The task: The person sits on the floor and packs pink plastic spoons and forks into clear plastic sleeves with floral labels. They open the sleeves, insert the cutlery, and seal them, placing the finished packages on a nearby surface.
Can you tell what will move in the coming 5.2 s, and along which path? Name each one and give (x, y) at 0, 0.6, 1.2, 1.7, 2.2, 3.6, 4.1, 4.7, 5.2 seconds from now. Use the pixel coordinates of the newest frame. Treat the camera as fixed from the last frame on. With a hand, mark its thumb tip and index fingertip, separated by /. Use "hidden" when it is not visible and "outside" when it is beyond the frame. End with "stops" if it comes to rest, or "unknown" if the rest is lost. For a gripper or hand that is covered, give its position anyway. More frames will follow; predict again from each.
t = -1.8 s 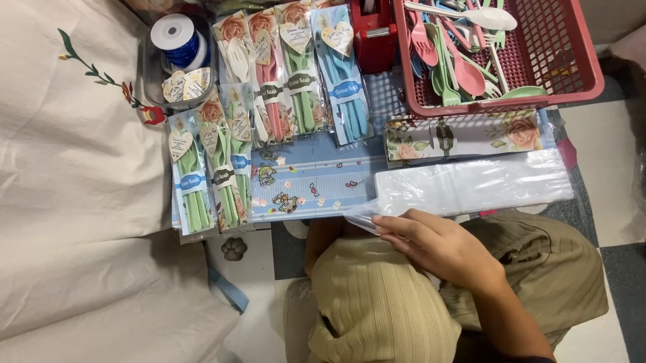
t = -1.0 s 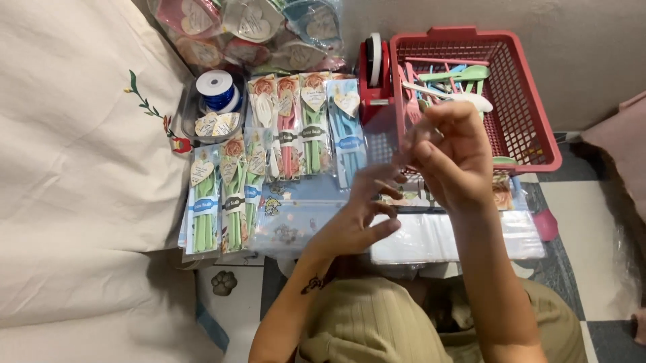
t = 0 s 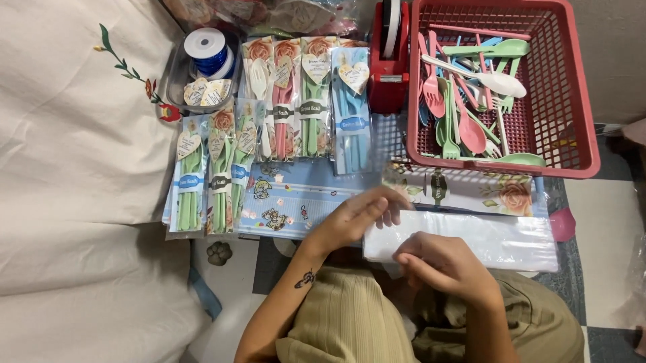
clear plastic sleeve: (392, 217) (371, 198) (394, 192) (435, 209) (444, 221) (435, 204) (425, 219) (406, 223) (402, 236)
left hand: (388, 212)/(409, 206) (284, 160)/(302, 134) (313, 179)/(318, 151) (381, 238)/(383, 187) (411, 219)/(425, 212) (344, 190)/(341, 186) (313, 176)/(321, 172) (371, 242)/(388, 187) (354, 207)/(388, 194)
right hand: (404, 259)/(402, 266) (452, 235)/(438, 232) (481, 219)/(472, 199) (496, 218)/(486, 197) (490, 239)/(474, 222) (539, 228)/(538, 220) (512, 244)/(517, 240) (437, 251)/(446, 245) (425, 265)/(431, 263)

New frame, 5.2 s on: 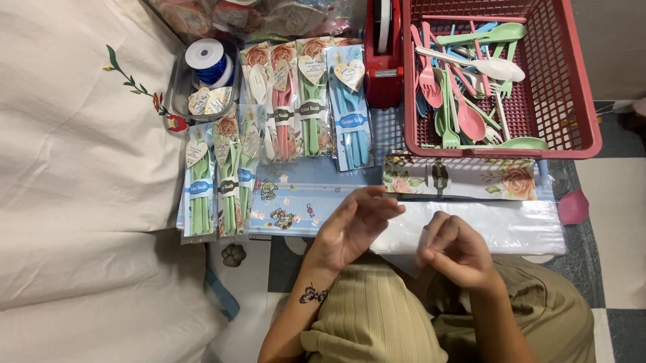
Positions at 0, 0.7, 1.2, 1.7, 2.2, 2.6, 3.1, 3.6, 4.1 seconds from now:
clear plastic sleeve: (402, 227) (401, 220) (393, 244) (383, 213) (402, 225) (400, 233) (386, 228) (364, 219) (364, 223)
left hand: (354, 202)/(386, 188) (318, 187)/(337, 168) (346, 208)/(390, 201) (296, 188)/(305, 164) (328, 200)/(341, 163) (379, 217)/(403, 204) (394, 234)/(404, 221) (385, 219)/(383, 223) (386, 222)/(380, 225)
right hand: (425, 254)/(431, 252) (471, 251)/(466, 217) (411, 271)/(424, 211) (448, 244)/(452, 230) (439, 243)/(446, 236) (421, 245)/(425, 234) (416, 239)/(430, 228) (513, 206)/(529, 185) (507, 207)/(524, 180)

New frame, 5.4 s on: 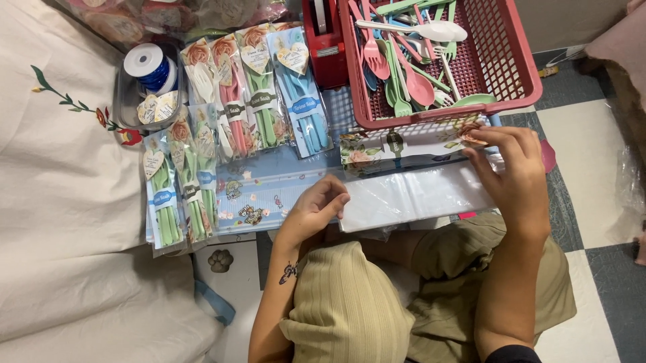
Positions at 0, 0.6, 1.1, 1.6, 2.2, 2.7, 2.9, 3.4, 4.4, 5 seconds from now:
clear plastic sleeve: (328, 200) (329, 198) (330, 196) (330, 196) (329, 194) (328, 179) stops
left hand: (347, 196)/(345, 200) (348, 194)/(344, 198) (347, 194)/(346, 197) (347, 194)/(344, 197) (346, 193)/(345, 196) (339, 186)/(352, 177) (339, 187)/(348, 167) stops
right hand: (466, 151)/(476, 133) (486, 142)/(487, 141) (465, 141)/(460, 133) (465, 154)/(454, 149) (465, 154)/(452, 144) (464, 156)/(452, 146) (462, 155)/(452, 147) (463, 156)/(454, 151) (429, 219)/(427, 223) (416, 229)/(417, 231)

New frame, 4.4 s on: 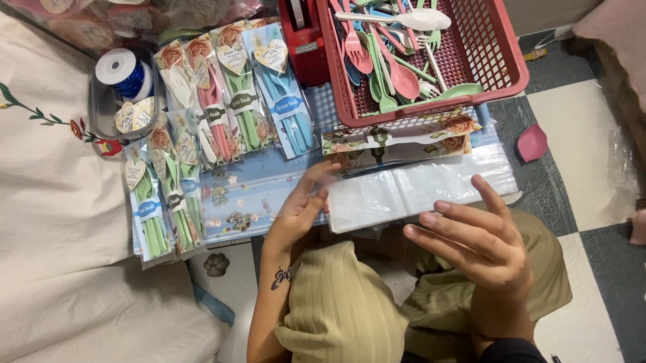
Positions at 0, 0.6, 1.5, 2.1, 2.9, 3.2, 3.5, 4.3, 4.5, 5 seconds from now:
clear plastic sleeve: (316, 182) (314, 180) (314, 180) (314, 180) (314, 181) (313, 184) (313, 182) (291, 188) (289, 187) (285, 188)
floral label card: (401, 132) (401, 132) (401, 132) (401, 132) (401, 132) (401, 132) (401, 136) (450, 146) (482, 172) (487, 207)
left hand: (326, 191)/(336, 167) (326, 192)/(335, 167) (326, 192)/(335, 167) (325, 191)/(336, 171) (325, 191)/(335, 168) (326, 190)/(336, 168) (328, 190)/(338, 169) (311, 181)/(327, 181) (320, 188)/(325, 192) (312, 187)/(315, 206)
right hand: (417, 223)/(414, 229) (405, 233)/(405, 237) (415, 239)/(408, 236) (418, 241)/(411, 235) (421, 232)/(430, 227) (490, 160)/(496, 150) (467, 149)/(473, 123) (523, 143)/(527, 143) (559, 140)/(556, 151) (531, 173)/(545, 123)

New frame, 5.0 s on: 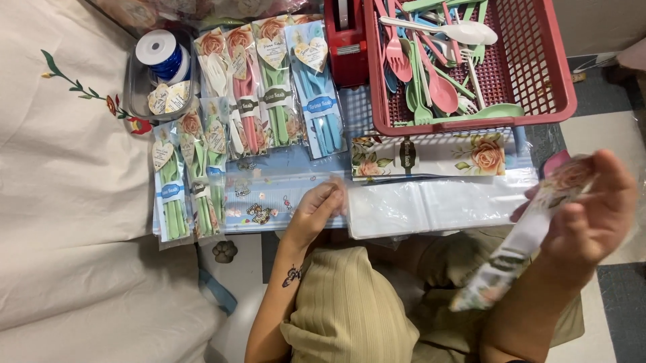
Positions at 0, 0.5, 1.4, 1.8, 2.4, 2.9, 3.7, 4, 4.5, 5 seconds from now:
floral label card: (523, 237) (419, 291) (426, 249) (585, 123) (501, 183) (463, 230) (461, 225) (451, 230) (455, 234) (455, 228)
left hand: (340, 192)/(341, 212) (346, 197)/(337, 220) (356, 204)/(355, 215) (342, 197)/(345, 217) (353, 204)/(353, 206) (350, 201)/(351, 207) (353, 204)/(354, 209) stops
right hand: (572, 207)/(594, 157) (393, 254)/(373, 249) (445, 246)/(441, 217) (572, 209)/(579, 177) (555, 217)/(545, 195) (524, 224)/(539, 244) (521, 222)/(552, 241) (507, 223)/(528, 242) (516, 225)/(537, 245) (516, 221)/(536, 241)

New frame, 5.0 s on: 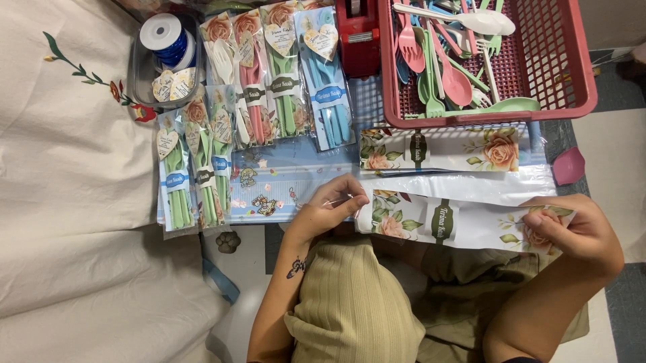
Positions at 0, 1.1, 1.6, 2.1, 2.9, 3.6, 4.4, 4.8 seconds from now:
clear plastic sleeve: (316, 185) (310, 181) (308, 179) (304, 177) (308, 176) (314, 175) stops
floral label card: (466, 222) (448, 200) (424, 206) (408, 224) (396, 232) (406, 237) stops
left hand: (365, 199)/(362, 202) (367, 202)/(365, 192) (367, 198)/(365, 200) (354, 191)/(353, 175) (368, 205)/(346, 212) (362, 208)/(368, 191) (361, 204)/(366, 195) (359, 205)/(363, 194)
right hand: (530, 216)/(550, 236) (510, 205)/(490, 189) (481, 220)/(468, 198) (450, 240)/(442, 232) (423, 248)/(406, 216) (406, 227)/(409, 218) stops

